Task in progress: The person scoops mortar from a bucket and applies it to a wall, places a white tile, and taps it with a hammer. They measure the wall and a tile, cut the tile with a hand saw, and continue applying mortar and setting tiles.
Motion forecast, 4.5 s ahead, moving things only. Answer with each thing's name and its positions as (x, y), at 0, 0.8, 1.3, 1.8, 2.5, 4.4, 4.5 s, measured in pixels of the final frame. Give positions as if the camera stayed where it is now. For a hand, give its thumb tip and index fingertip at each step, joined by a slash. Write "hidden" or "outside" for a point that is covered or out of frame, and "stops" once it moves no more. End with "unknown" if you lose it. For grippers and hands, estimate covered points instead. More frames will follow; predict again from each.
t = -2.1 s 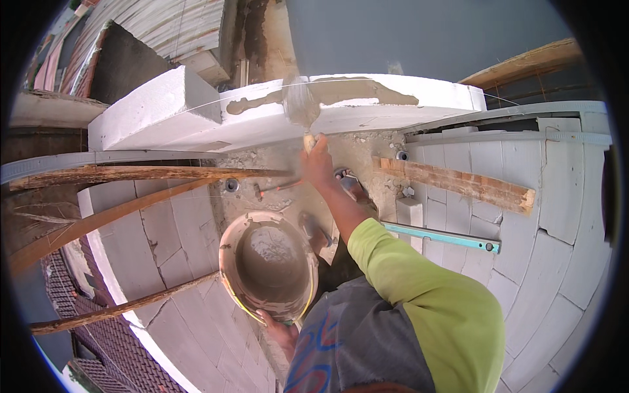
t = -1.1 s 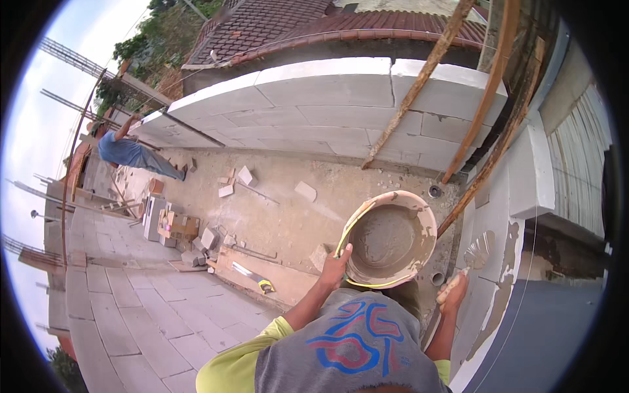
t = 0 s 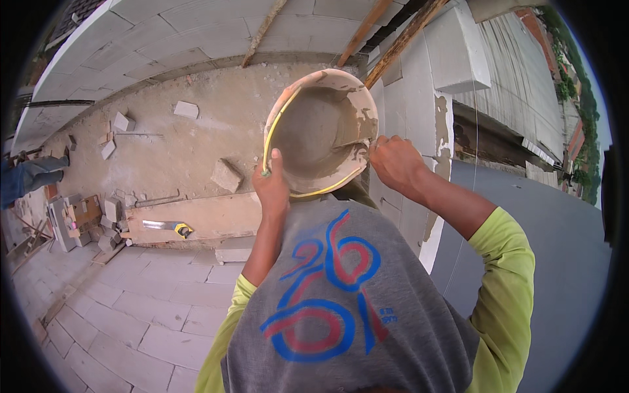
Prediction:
orange mortar bucket: (320, 133) (344, 136) (348, 137) (352, 136) (359, 139) (291, 102) (292, 101)
wooden-handled mortar trowel: (356, 143) (350, 166) (340, 167) (428, 240) (426, 255) (390, 131) (396, 130)
left hand: (276, 149)/(281, 160) (303, 147)/(305, 161) (296, 143)/(302, 150) (319, 137)/(312, 129) (329, 132)/(323, 129) (247, 123)/(249, 112) (250, 124)/(251, 112)
right hand: (385, 161)/(384, 157) (379, 188)/(381, 182) (369, 185)/(358, 189) (420, 262)/(424, 256) (406, 272)/(409, 270) (383, 146)/(379, 146) (389, 147)/(387, 148)

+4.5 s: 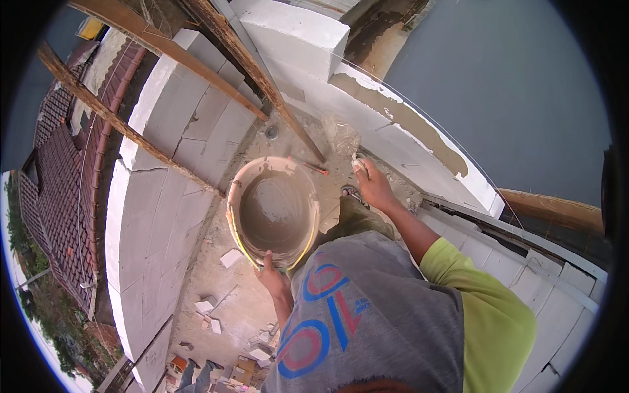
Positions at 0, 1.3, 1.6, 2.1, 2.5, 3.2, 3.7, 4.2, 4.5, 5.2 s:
orange mortar bucket: (273, 212) (337, 195) (336, 192) (308, 209) (278, 249) (249, 234) (251, 224) (264, 197) (279, 183) (297, 175)
wooden-handled mortar trowel: (345, 143) (358, 209) (356, 215) (348, 111) (328, 72) (310, 79) (311, 85) (445, 172) (448, 212) (471, 188)
left hand: (272, 256)/(264, 248) (322, 231)/(323, 229) (314, 229)/(322, 228) (287, 253)/(289, 247) (263, 285)/(263, 286) (233, 266)/(244, 267) (255, 271)/(236, 257) (260, 233)/(243, 224) (273, 235)/(262, 214) (290, 215)/(284, 204)
right hand: (355, 164)/(356, 160) (387, 201)/(382, 197) (383, 203)/(377, 203) (365, 146)/(358, 134) (294, 95)/(311, 89) (286, 116)/(302, 110) (295, 130)/(307, 122) (439, 199)/(449, 192) (440, 234)/(450, 228) (474, 212)/(467, 212)

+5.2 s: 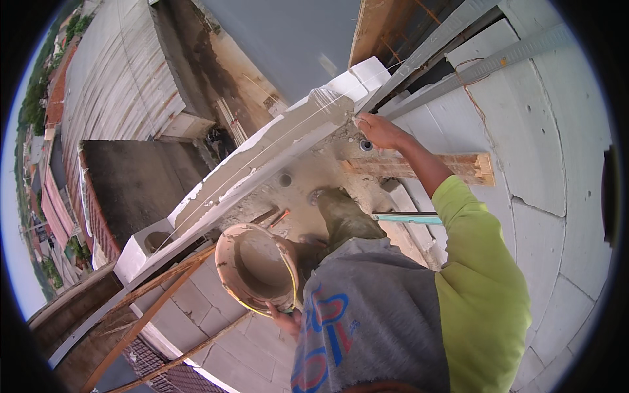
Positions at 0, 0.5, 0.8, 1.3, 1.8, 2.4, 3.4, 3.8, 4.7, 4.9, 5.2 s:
orange mortar bucket: (257, 269) (261, 261) (273, 255) (280, 294) (300, 286) (297, 274) stops
wooden-handled mortar trowel: (336, 106) (361, 150) (304, 214) (291, 248) (303, 274) stops
large white block: (451, 371) (451, 371) (451, 371) (451, 371) (451, 371) (451, 371) (451, 371) (451, 371) (455, 371) (448, 381) (436, 390)
left hand: (273, 302)/(269, 295) (268, 297)/(275, 288) (279, 297)/(276, 290) (312, 322)/(302, 298) (376, 285)/(383, 273) (395, 314)/(391, 299) (409, 355)/(407, 351) (430, 372)/(428, 368) outside outside outside
right hand: (361, 122)/(363, 126) (384, 174)/(378, 165) (295, 236)/(284, 226) (313, 310)/(305, 307) (290, 289)/(288, 284) (317, 289)/(315, 279) (363, 381)/(361, 380) (399, 389)/(399, 388) (444, 374)/(452, 372) (446, 382)/(450, 379) outside/(442, 388)

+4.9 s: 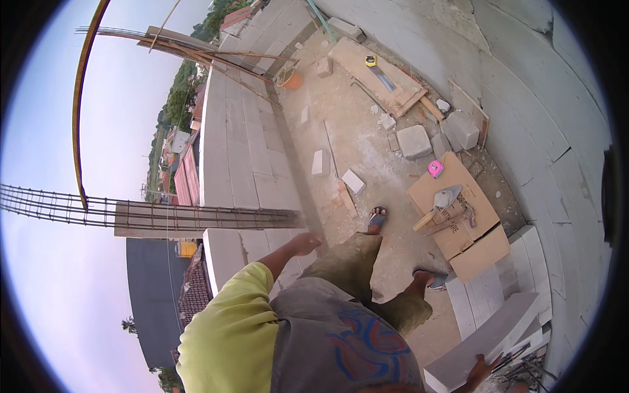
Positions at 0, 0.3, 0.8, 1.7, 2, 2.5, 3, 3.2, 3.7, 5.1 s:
large white block: (484, 342) (437, 341) (381, 210) (281, 54) (265, 36) (254, 29) (245, 31) (241, 25) (236, 6) (249, 20)
left hand: (321, 242)/(321, 239) (323, 270)/(325, 270) (297, 217)/(300, 219) (301, 85)/(317, 88) (272, 52)/(276, 39) (254, 42)/(259, 34) (247, 42)/(251, 37) (244, 34)/(247, 31) (235, 14)/(239, 14) (240, 26)/(249, 28)
right hand: (480, 358)/(495, 353) (436, 380)/(460, 366) (374, 316)/(405, 303) (285, 58)/(290, 46) (253, 35)/(256, 26) (247, 24)/(251, 16) (245, 17)/(243, 18) (244, 9)/(241, 11) outside/(226, 1) (250, 10)/(244, 15)

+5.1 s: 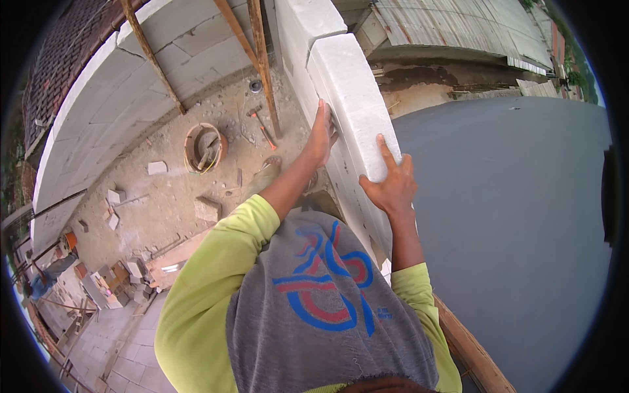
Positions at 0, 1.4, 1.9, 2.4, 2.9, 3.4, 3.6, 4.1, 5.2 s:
large white block: (359, 128) (350, 120) (366, 137) (366, 137) (366, 137) (366, 137) (366, 137) (367, 166) (365, 152)
hammer with orange and black handle: (262, 128) (262, 128) (262, 128) (264, 124) (252, 162) (307, 232) (339, 273) (354, 261) (363, 265)
left hand: (319, 100)/(330, 106) (356, 104)/(323, 86) (261, 163)/(262, 168) (269, 131)/(260, 135) (258, 166)/(258, 167) (267, 206)/(285, 188) (347, 173)/(401, 175) (354, 159)/(406, 175) (354, 162)/(403, 177)
right hand: (366, 178)/(380, 136) (365, 184)/(375, 139) (351, 184)/(373, 151) (282, 232)/(298, 219) (264, 209)/(275, 201) (285, 251)/(294, 251) (313, 274)/(319, 277) (335, 259)/(339, 261) (336, 263)/(343, 263)

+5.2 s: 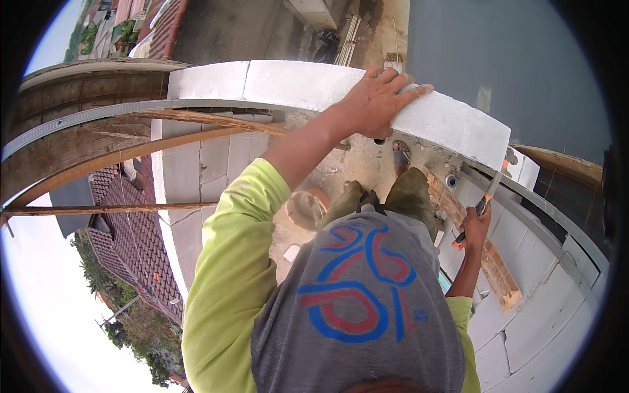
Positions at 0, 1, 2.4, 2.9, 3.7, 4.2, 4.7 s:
large white block: (388, 103) (364, 97) (378, 101) (390, 106) (435, 118) stops
hammer with orange and black handle: (489, 192) (352, 42) (291, 71) (496, 124) (514, 228) (496, 183) (506, 181)
left hand: (387, 123)/(430, 89) (370, 89)/(319, 109) (365, 95)/(320, 101) (363, 93)/(308, 100) (415, 93)/(393, 62) (414, 103)/(401, 93) (410, 105)/(400, 94)
right hand: (469, 209)/(476, 203) (428, 81)/(410, 45) (353, 70)/(315, 60) (501, 155)/(496, 126) (483, 242)/(486, 248) (462, 215)/(467, 209) (469, 216)/(477, 215)

